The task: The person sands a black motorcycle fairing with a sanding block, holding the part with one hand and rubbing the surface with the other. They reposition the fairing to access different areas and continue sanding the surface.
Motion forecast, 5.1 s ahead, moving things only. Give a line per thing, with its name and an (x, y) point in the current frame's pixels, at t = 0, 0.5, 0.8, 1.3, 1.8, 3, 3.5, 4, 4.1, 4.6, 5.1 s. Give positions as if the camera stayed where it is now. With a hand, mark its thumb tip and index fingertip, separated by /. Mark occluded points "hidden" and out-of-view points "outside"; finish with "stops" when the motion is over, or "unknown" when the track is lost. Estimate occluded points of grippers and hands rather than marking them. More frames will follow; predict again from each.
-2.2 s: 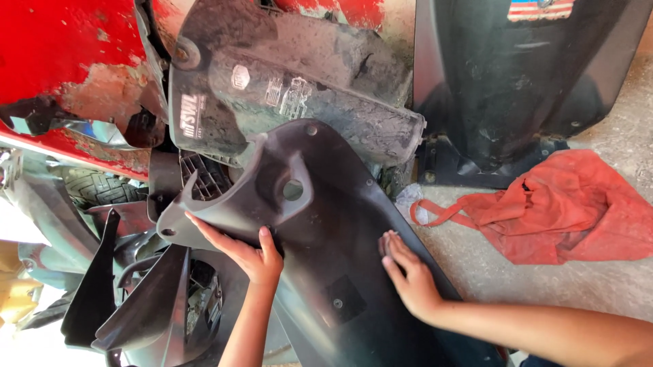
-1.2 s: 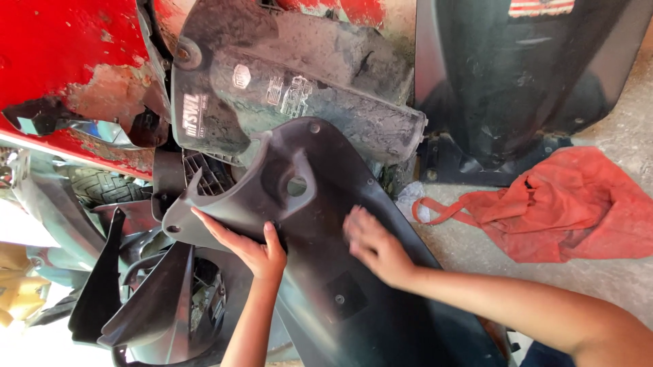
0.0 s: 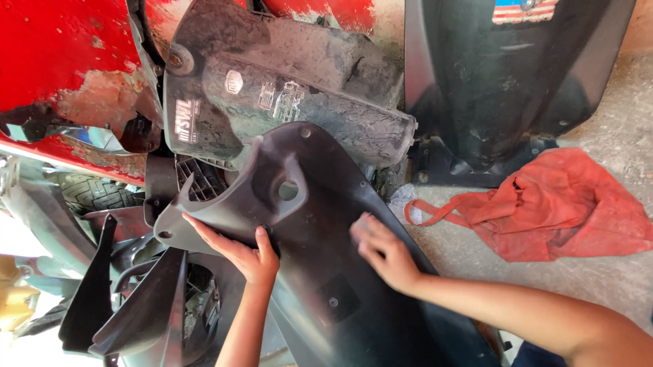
black motorcycle fairing: (331, 277) (330, 279) (330, 276) (330, 276) (331, 277) (330, 281) (343, 305) (340, 335) (334, 333) (271, 328) (281, 257)
folded sandpaper block: (362, 230) (365, 224) (357, 265) (383, 262) (398, 254) (366, 232) (378, 267) (396, 249) (412, 236) (426, 198) (437, 214)
left hand: (261, 226)/(191, 220) (261, 229)/(191, 222) (262, 225)/(194, 218) (262, 227)/(192, 221) (262, 228)/(192, 222) (258, 229)/(190, 224) (262, 227)/(229, 195) (266, 245)/(244, 241) (253, 244)/(228, 248) (185, 236)/(127, 258) (188, 161)/(153, 177)
right hand: (357, 262)/(347, 246) (362, 239)/(354, 221) (361, 297)/(344, 285) (381, 297)/(367, 282) (393, 273)/(388, 251) (356, 268)/(345, 252) (371, 291)/(360, 271) (405, 228)/(398, 219) (427, 210)/(410, 220) (440, 155)/(402, 186) (450, 159)/(411, 193)

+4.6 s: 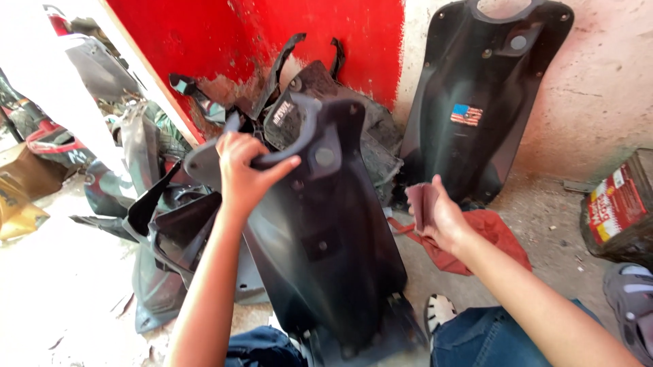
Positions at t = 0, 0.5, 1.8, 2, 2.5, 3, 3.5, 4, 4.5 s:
black motorcycle fairing: (319, 232) (315, 217) (333, 255) (333, 257) (360, 241) (374, 240) (358, 228) stops
folded sandpaper block: (420, 205) (425, 215) (425, 262) (426, 266) (440, 269) (449, 282) (429, 270) stops
left hand: (295, 162)/(260, 162) (286, 134)/(259, 136) (282, 280)/(280, 283) (289, 281)/(278, 284) (296, 248)/(278, 242) (311, 245)/(289, 233) (306, 238)/(287, 230) (317, 250)/(294, 243) (313, 255)/(303, 259)
right hand: (435, 179)/(407, 195) (441, 182)/(412, 198) (423, 250)/(419, 256) (424, 256)/(427, 274) (445, 252)/(439, 266) (454, 264)/(444, 273) (435, 254)/(429, 259) (435, 249)/(435, 266) (436, 252)/(435, 265)

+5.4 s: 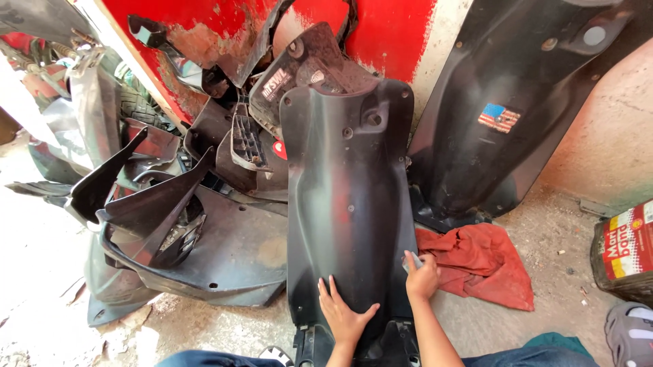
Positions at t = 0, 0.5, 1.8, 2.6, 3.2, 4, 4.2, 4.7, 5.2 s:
folded sandpaper block: (412, 262) (389, 197) (355, 166) (354, 167) (350, 182) (369, 125) (364, 155) (366, 143) (365, 133)
left hand: (378, 303)/(328, 277) (371, 302)/(325, 284) (337, 254)/(317, 246) (340, 256)/(320, 239) stops
right hand: (406, 252)/(420, 259) (381, 192)/(387, 190) (347, 168)/(347, 159) (361, 185)/(351, 171) (357, 197)/(348, 179) (366, 137)/(363, 122) (364, 162)/(361, 153) (352, 175)/(352, 147) (356, 161)/(350, 137)

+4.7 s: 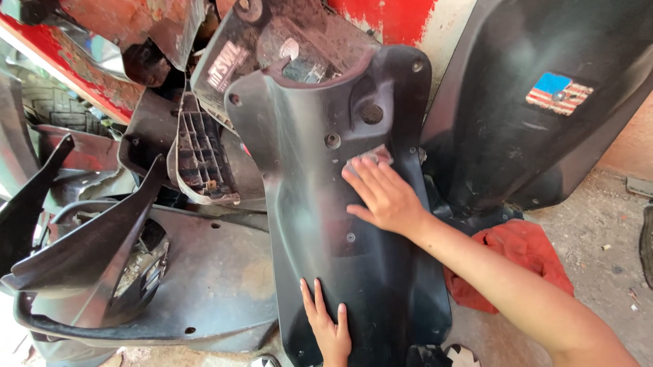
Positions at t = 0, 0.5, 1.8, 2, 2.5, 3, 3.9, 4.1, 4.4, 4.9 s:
black motorcycle fairing: (349, 219) (348, 219) (348, 226) (343, 225) (354, 235) (356, 260) (351, 220) stops
folded sandpaper block: (367, 162) (364, 149) (330, 198) (324, 169) (330, 220) (341, 275) (337, 221) (342, 181) (338, 162) (331, 152)
left hand: (343, 304)/(315, 281) (342, 304)/(314, 281) (325, 246)/(297, 230) (321, 248)/(293, 232) (312, 232)/(303, 229) (328, 273)/(306, 226) (332, 267)/(294, 200) stops
right hand: (350, 207)/(348, 171) (355, 189)/(343, 159) (337, 213)/(320, 198) (333, 204)/(312, 185) (339, 237)/(319, 226) (352, 283)/(333, 275) (351, 235)/(328, 229) (351, 195)/(335, 183) (343, 187)/(326, 178) (332, 171)/(320, 155)

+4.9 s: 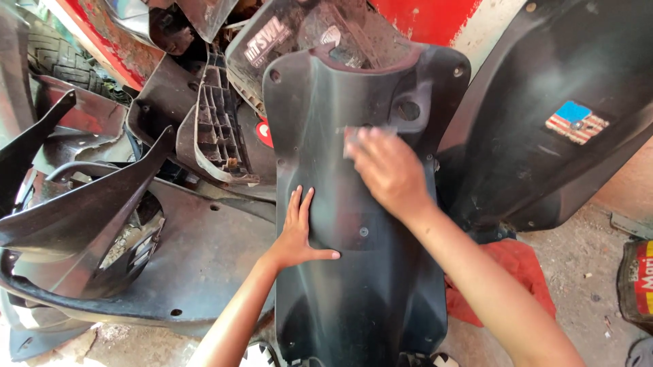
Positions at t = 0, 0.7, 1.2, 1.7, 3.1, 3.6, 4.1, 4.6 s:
folded sandpaper block: (365, 141) (356, 153) (353, 137) (360, 137) (336, 143) (315, 153) (309, 174) (315, 192)
right hand: (363, 160)/(354, 142) (355, 180)/(344, 163) (360, 160)/(345, 137) (371, 158)/(356, 139) (348, 160)/(334, 140) (326, 166)/(315, 142) (309, 191)/(306, 169) (316, 219)/(313, 191)

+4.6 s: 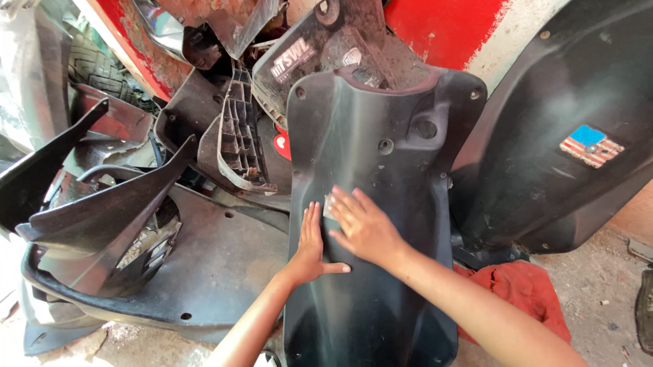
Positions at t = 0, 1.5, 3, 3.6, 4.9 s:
folded sandpaper block: (334, 206) (324, 182) (311, 187) (304, 206) (315, 221)
left hand: (349, 273)/(316, 206) (338, 274)/(303, 230) (338, 283)/(305, 239) (335, 281)/(304, 241) (336, 283)/(298, 243)
right hand: (333, 232)/(332, 204) (331, 198)/(322, 177) (310, 199)/(313, 189) (308, 221)/(310, 214) (327, 235)/(319, 216)

